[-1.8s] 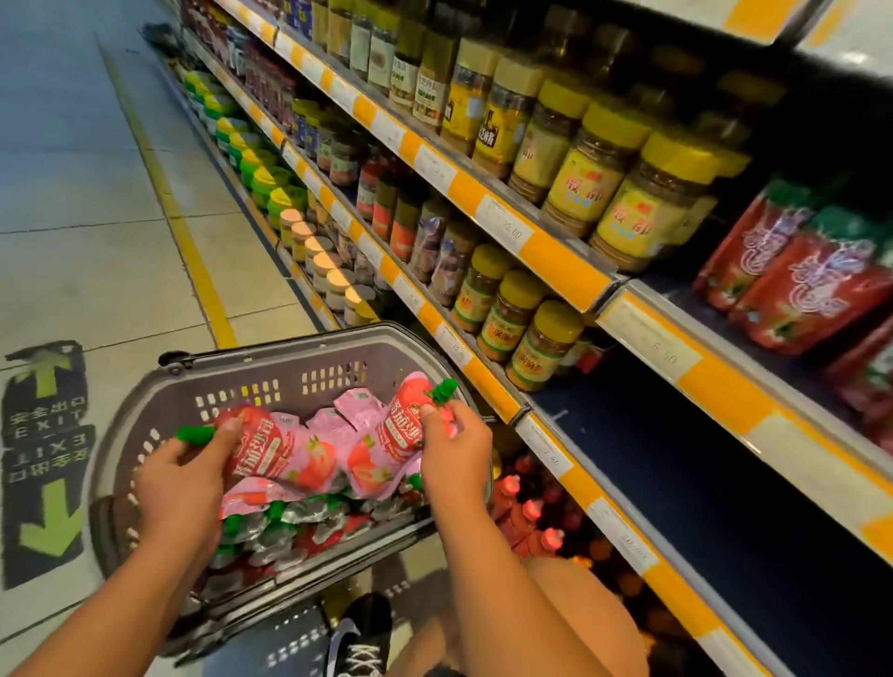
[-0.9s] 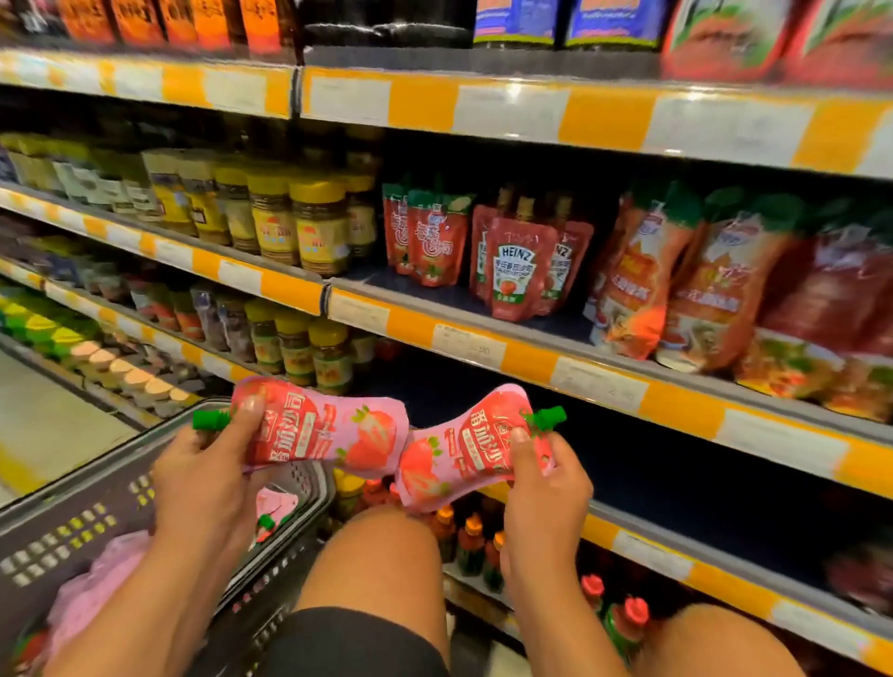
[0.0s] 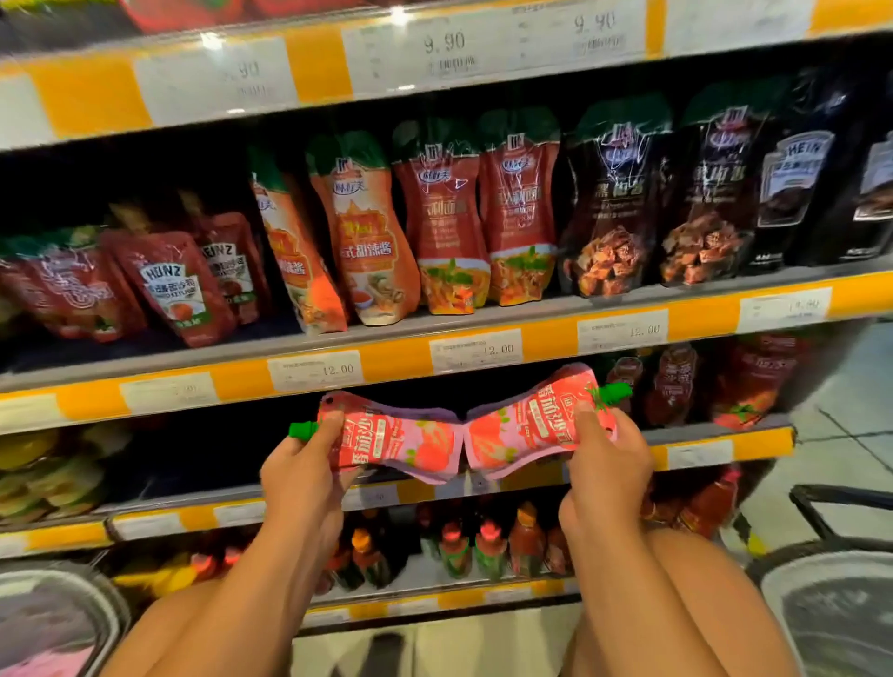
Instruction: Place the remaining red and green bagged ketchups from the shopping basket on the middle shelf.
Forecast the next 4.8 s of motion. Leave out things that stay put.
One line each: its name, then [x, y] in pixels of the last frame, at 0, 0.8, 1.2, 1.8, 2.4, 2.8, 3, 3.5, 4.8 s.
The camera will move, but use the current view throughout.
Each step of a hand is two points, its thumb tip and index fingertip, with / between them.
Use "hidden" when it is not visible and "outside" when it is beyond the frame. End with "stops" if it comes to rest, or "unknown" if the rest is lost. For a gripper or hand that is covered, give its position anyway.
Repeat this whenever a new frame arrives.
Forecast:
pink ketchup pouch with green cap: [391, 438] [447, 418] [442, 413] [458, 410] [460, 383] [461, 362] [464, 364] [467, 361] [485, 375]
pink ketchup pouch with green cap: [533, 423] [524, 403] [522, 398] [515, 403] [521, 382] [523, 365] [523, 364] [525, 362] [505, 382]
left hand: [340, 419]/[338, 430] [436, 383]/[434, 374] [455, 439]/[441, 408] [466, 428]/[460, 401] [470, 402]/[464, 379] [469, 396]/[462, 374] [468, 393]/[463, 373] [477, 384]/[467, 364] [301, 505]/[292, 462]
right hand: [583, 402]/[587, 403] [534, 392]/[550, 403] [515, 422]/[516, 419] [520, 432]/[525, 398] [517, 391]/[531, 376] [527, 384]/[544, 358] [533, 384]/[550, 357] [530, 381]/[556, 351] [336, 453]/[361, 393]

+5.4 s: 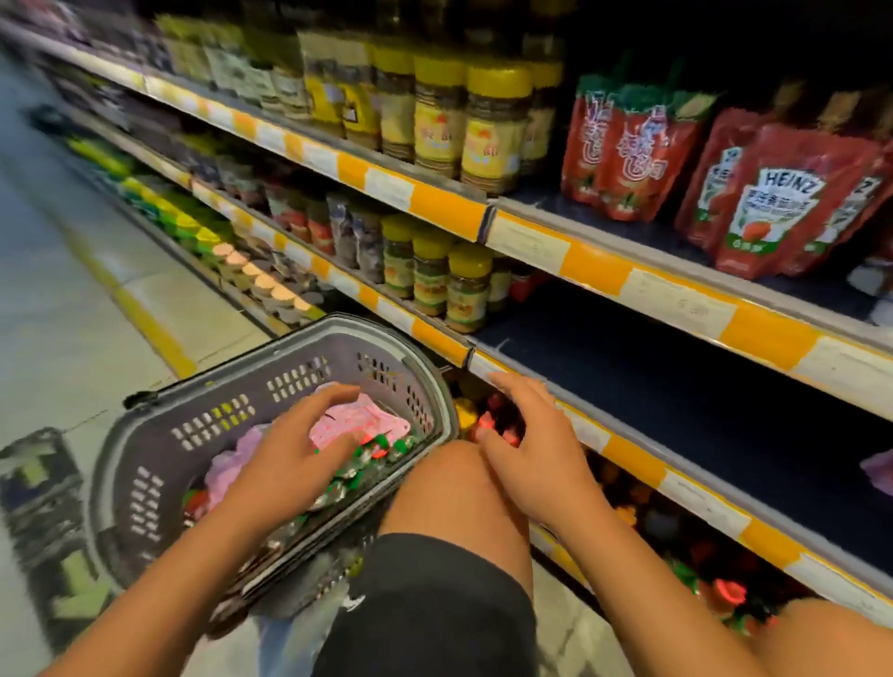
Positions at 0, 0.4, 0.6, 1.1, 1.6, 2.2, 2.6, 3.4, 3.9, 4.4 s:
pink ketchup pouch with green cap: hidden [269, 460] [269, 460] [269, 460] [269, 460] [269, 460] [268, 456] [266, 462] [292, 419] [381, 369]
pink ketchup pouch with green cap: hidden [339, 407] [339, 407] [339, 407] [339, 407] [333, 410] [326, 396] [365, 416] [400, 396] [539, 378]
left hand: [358, 434]/[363, 395] [240, 465]/[239, 431] [224, 482]/[217, 447] [268, 509]/[257, 471] [285, 518]/[272, 458] [278, 500]/[272, 467] [265, 498]/[264, 477] [236, 448]/[217, 455] [250, 393]/[225, 412] [346, 335]/[331, 351]
right hand: [480, 425]/[480, 372] [330, 431]/[328, 393] [302, 457]/[304, 419] [352, 450]/[351, 434] [361, 446]/[363, 429] [358, 448]/[361, 418] [355, 409]/[354, 404] [370, 386]/[384, 401] [426, 367]/[436, 391] [598, 368]/[592, 390]

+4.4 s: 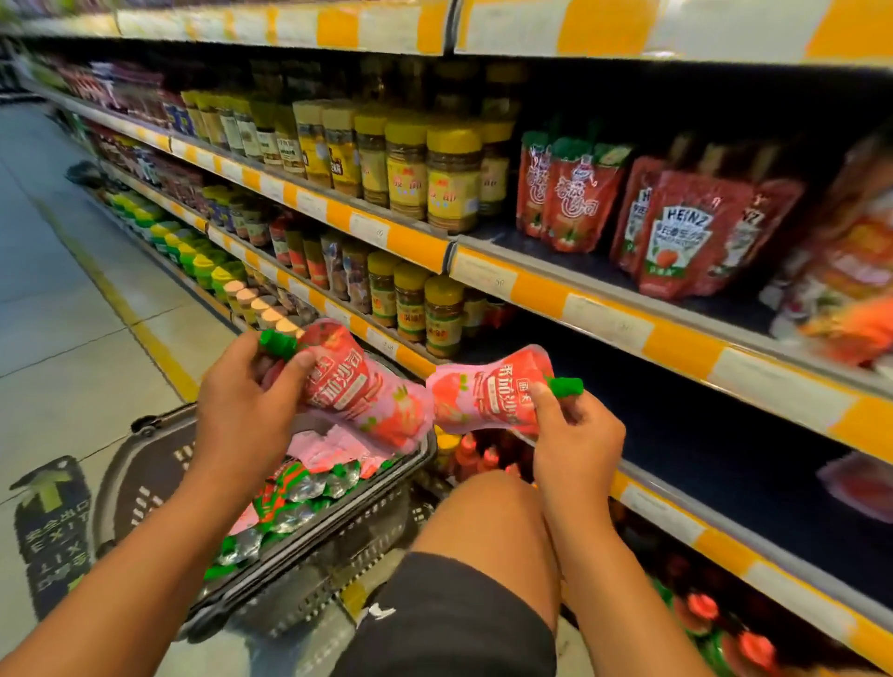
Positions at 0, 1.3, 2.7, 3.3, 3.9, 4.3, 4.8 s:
pink ketchup pouch with green cap: [356, 388] [756, 510] [833, 502] [876, 514] outside outside outside
pink ketchup pouch with green cap: [488, 392] outside outside outside outside outside outside
left hand: [313, 356]/[298, 369] [743, 436]/[735, 440] [809, 525]/[821, 486] [840, 531]/[864, 495] [868, 519]/[872, 477] [870, 512]/[876, 472] [872, 517]/[866, 476]
right hand: [541, 383]/[536, 402] outside outside outside outside outside outside

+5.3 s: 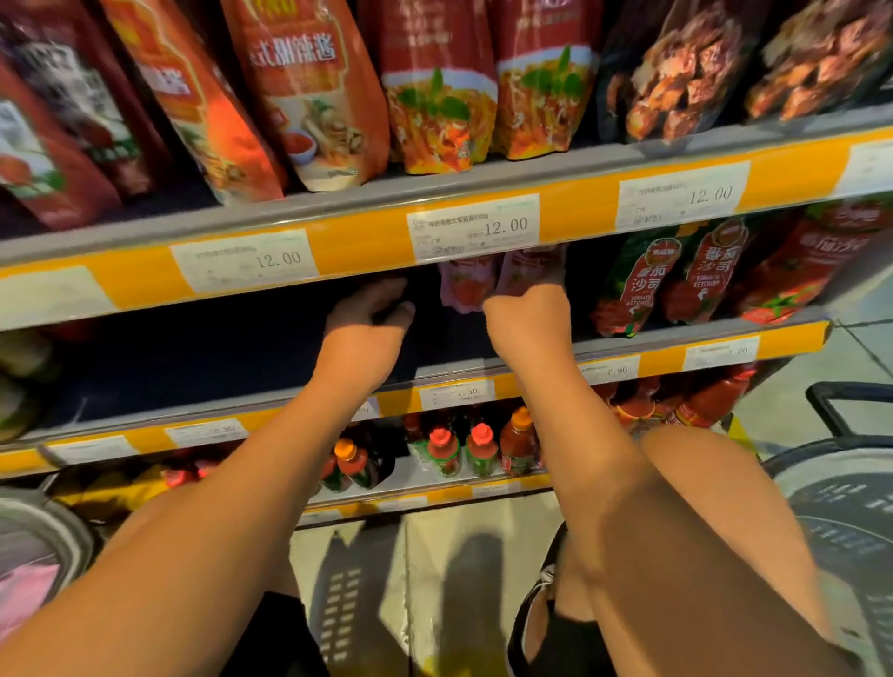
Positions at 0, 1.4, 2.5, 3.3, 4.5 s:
left hand: [407, 307]/[404, 283] outside outside outside outside
right hand: [492, 313]/[512, 317] outside outside outside outside

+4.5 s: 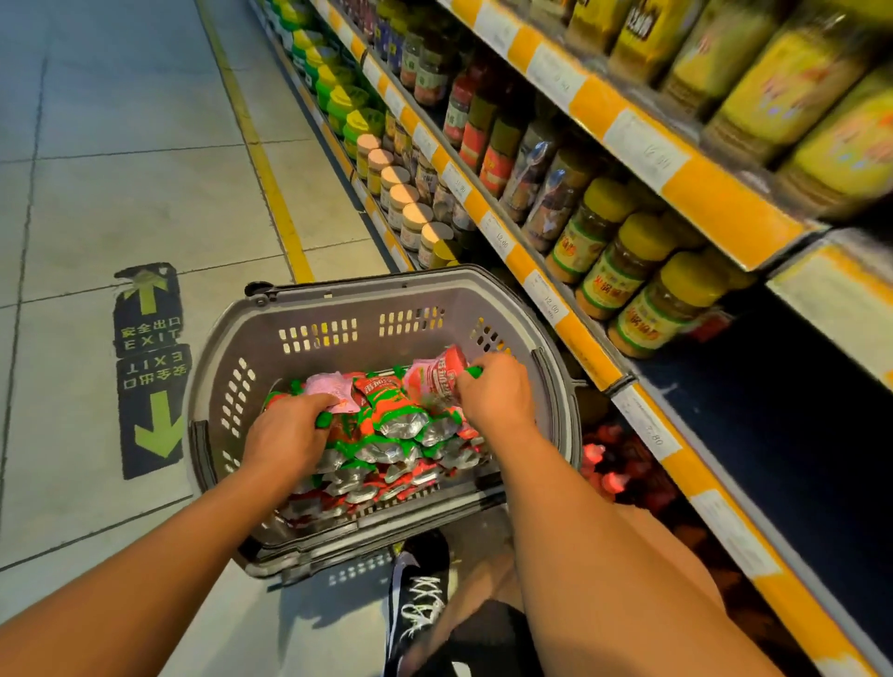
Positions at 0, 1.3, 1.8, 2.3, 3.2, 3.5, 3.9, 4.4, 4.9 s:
pink ketchup pouch with green cap: [332, 391] [757, 452] outside outside outside outside outside outside outside
pink ketchup pouch with green cap: [435, 378] outside outside outside outside outside outside outside outside
left hand: [329, 419]/[338, 398] [737, 375]/[744, 407] outside outside outside outside outside outside outside
right hand: [467, 378]/[472, 394] outside unknown

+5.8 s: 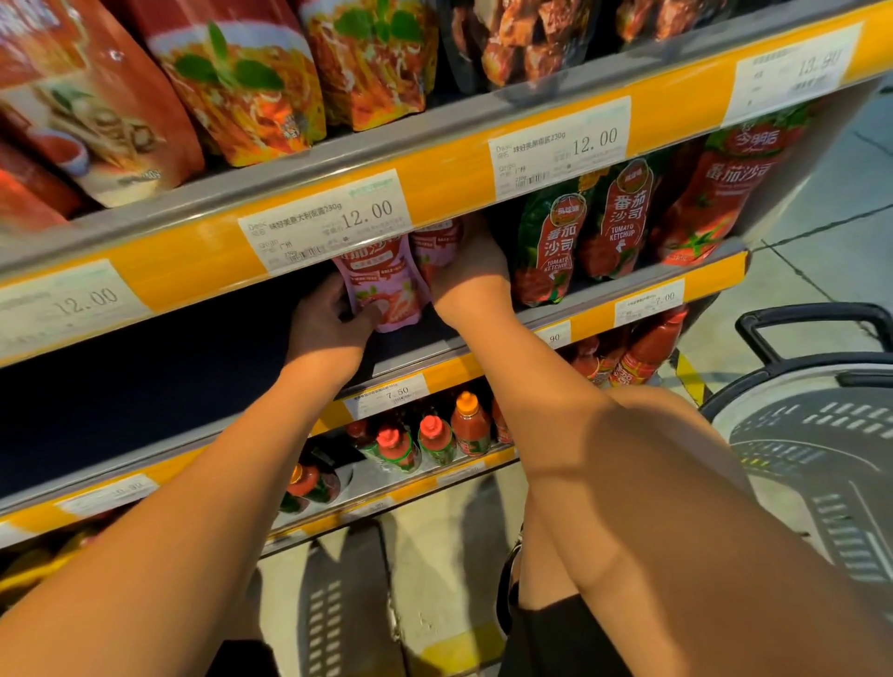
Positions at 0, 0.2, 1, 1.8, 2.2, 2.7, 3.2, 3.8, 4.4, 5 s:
left hand: [382, 306]/[373, 275] [383, 304]/[372, 273] [292, 341]/[278, 315] outside outside outside outside outside outside outside
right hand: [426, 259]/[451, 227] [431, 261]/[452, 233] [383, 309]/[402, 305] outside outside outside outside outside outside outside

